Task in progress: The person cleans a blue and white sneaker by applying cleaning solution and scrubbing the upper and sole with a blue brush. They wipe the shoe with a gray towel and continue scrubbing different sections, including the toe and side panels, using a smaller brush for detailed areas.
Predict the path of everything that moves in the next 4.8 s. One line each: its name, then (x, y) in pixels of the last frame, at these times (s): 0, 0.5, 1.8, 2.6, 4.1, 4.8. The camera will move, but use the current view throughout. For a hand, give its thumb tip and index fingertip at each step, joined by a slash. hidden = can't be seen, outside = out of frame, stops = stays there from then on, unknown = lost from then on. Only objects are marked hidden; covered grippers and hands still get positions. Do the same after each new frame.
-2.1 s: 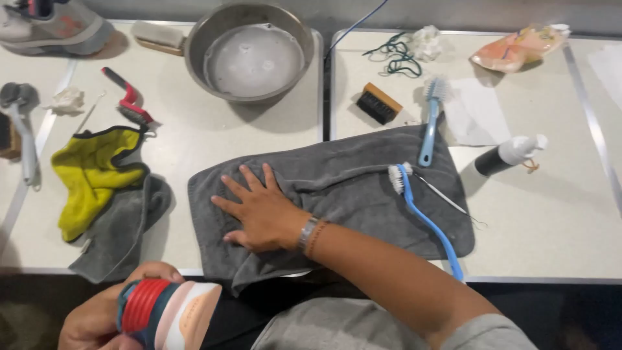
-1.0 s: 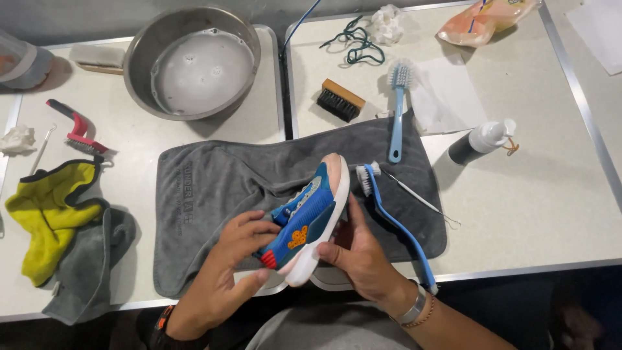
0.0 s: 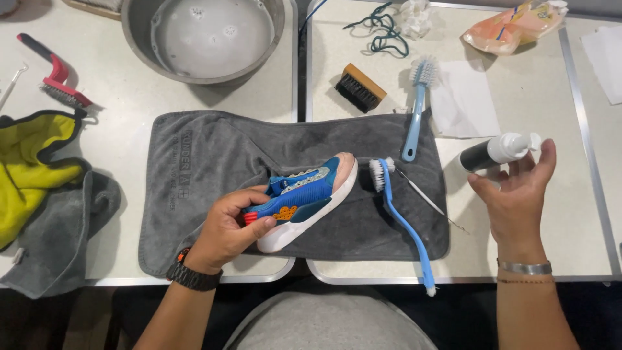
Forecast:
blue double-sided scrub brush: (404, 224) (404, 224) (404, 224) (404, 224) (348, 275) (373, 238)
black and white foam pump bottle: (499, 151) (467, 212) (342, 239) (527, 158) (524, 165) (524, 165)
left hand: (274, 221)/(276, 209) (264, 219)/(275, 209) (266, 220)/(272, 208) (272, 219)/(270, 220) (266, 216)/(272, 215) (271, 220)/(280, 213)
right hand: (472, 177)/(545, 139) (445, 222)/(468, 185) (338, 240)/(317, 213) (506, 151)/(588, 124) (340, 275)/(331, 254) (370, 239)/(363, 223)

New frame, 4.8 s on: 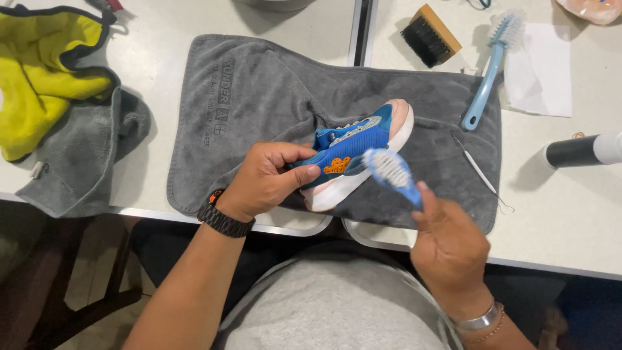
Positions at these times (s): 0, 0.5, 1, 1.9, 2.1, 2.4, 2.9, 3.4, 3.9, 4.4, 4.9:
blue double-sided scrub brush: (424, 206) (419, 212) (457, 181) (457, 155) (458, 171) (453, 177) (483, 141) (469, 151) (455, 185) (412, 222) (393, 241)
left hand: (320, 171)/(327, 165) (322, 176)/(325, 162) (323, 176)/(326, 162) (318, 175)/(321, 164) (317, 177)/(318, 165) (315, 176)/(318, 163) (319, 176)/(321, 168) (316, 178)/(317, 167) (322, 177)/(323, 168) (319, 173)/(319, 176) (322, 177)/(324, 177)
right hand: (421, 207)/(422, 189) (416, 213)/(409, 198) (447, 184)/(448, 166) (449, 155)/(448, 137) (444, 175)/(444, 158) (438, 179)/(436, 164) (482, 141)/(473, 129) (458, 148)/(455, 139) (447, 184)/(444, 172) (411, 219)/(396, 218) (396, 237)/(376, 225)

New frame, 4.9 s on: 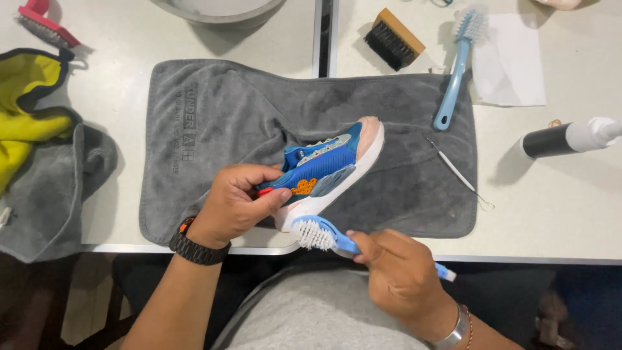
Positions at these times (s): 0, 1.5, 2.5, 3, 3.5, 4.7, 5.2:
blue double-sided scrub brush: (367, 251) (436, 168) (437, 164) (432, 179) (370, 236) (365, 237) (365, 226)
left hand: (289, 193)/(292, 192) (289, 192)/(291, 177) (289, 192)/(289, 181) (293, 194)/(295, 179) (289, 193)/(296, 183) (289, 192)/(292, 204) (289, 192)/(290, 206)
right hand: (371, 247)/(349, 237) (423, 169)/(427, 154) (426, 166)/(425, 151) (425, 177)/(421, 168) (382, 244)/(357, 232) (364, 236)/(351, 228) (363, 226)/(346, 223)

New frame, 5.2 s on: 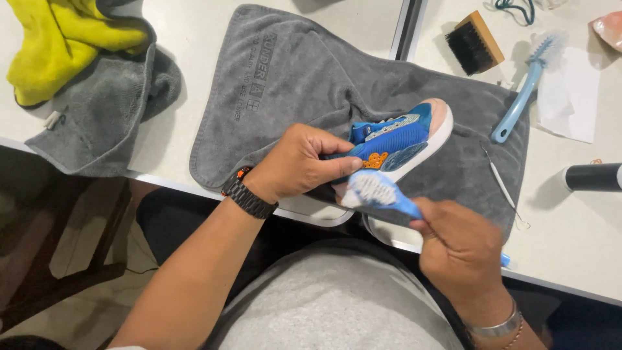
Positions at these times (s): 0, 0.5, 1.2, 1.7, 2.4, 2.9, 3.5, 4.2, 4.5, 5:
blue double-sided scrub brush: (425, 216) (457, 205) (453, 212) (449, 201) (503, 172) (511, 170) (509, 153) (491, 140) (497, 143) (517, 166)
left hand: (362, 165)/(358, 179) (360, 167)/(365, 169) (359, 167)/(364, 166) (357, 170)/(364, 155) (353, 171)/(361, 156) (349, 173)/(355, 158) (352, 172)/(358, 156) (362, 171)/(365, 168) (372, 165)/(379, 147) (370, 166)/(379, 146)
right hand: (421, 215)/(407, 208) (450, 205)/(438, 198) (447, 215)/(438, 205) (440, 200)/(431, 197) (494, 170)/(492, 161) (501, 173)/(501, 162) (500, 154)/(501, 140) (497, 133)/(481, 130) (488, 134)/(476, 139) (523, 160)/(499, 162)

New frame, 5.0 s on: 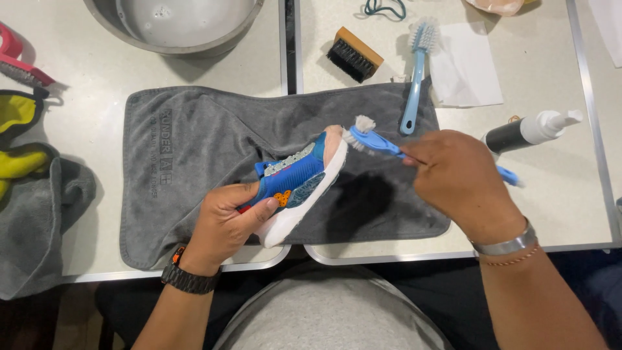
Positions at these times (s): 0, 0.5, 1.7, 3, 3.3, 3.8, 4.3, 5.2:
blue double-sided scrub brush: (416, 157) (398, 175) (354, 221) (336, 239) (319, 265) (329, 279) (349, 235) (338, 260)
left hand: (278, 202)/(281, 180) (275, 202)/(284, 187) (260, 196)/(260, 217) (259, 198)/(262, 214) (258, 200)/(260, 215) (257, 200)/(268, 208) (262, 201)/(270, 209) (264, 200)/(268, 210)
right hand: (416, 151)/(404, 156) (409, 184)/(374, 161) (370, 225)/(333, 215) (321, 234)/(342, 259) (293, 264)/(325, 280) (308, 275)/(337, 294) (340, 233)/(343, 251) (320, 263)/(335, 272)

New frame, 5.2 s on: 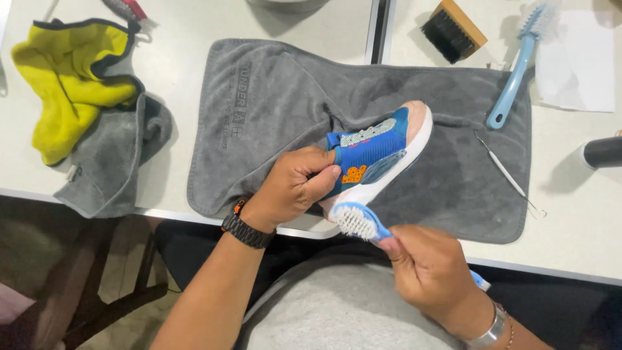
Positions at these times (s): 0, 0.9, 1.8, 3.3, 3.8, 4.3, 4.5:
blue and white child's sneaker: (374, 158) (372, 161) (366, 162) (368, 168) stops
blue double-sided scrub brush: (402, 244) (430, 229) (498, 190) (483, 157) (485, 182) (475, 204) (462, 224)
left hand: (336, 169)/(337, 181) (343, 172)/(347, 177) (343, 168)/(351, 164) (344, 173)/(349, 174) (342, 174)/(350, 170) (341, 173)/(347, 176) (342, 171)/(346, 175)
right hand: (385, 243)/(395, 256) (412, 222)/(423, 242) (497, 178)/(481, 173) (468, 152)/(457, 136) (471, 180)/(459, 157) (459, 205)/(462, 174) (443, 220)/(443, 190)

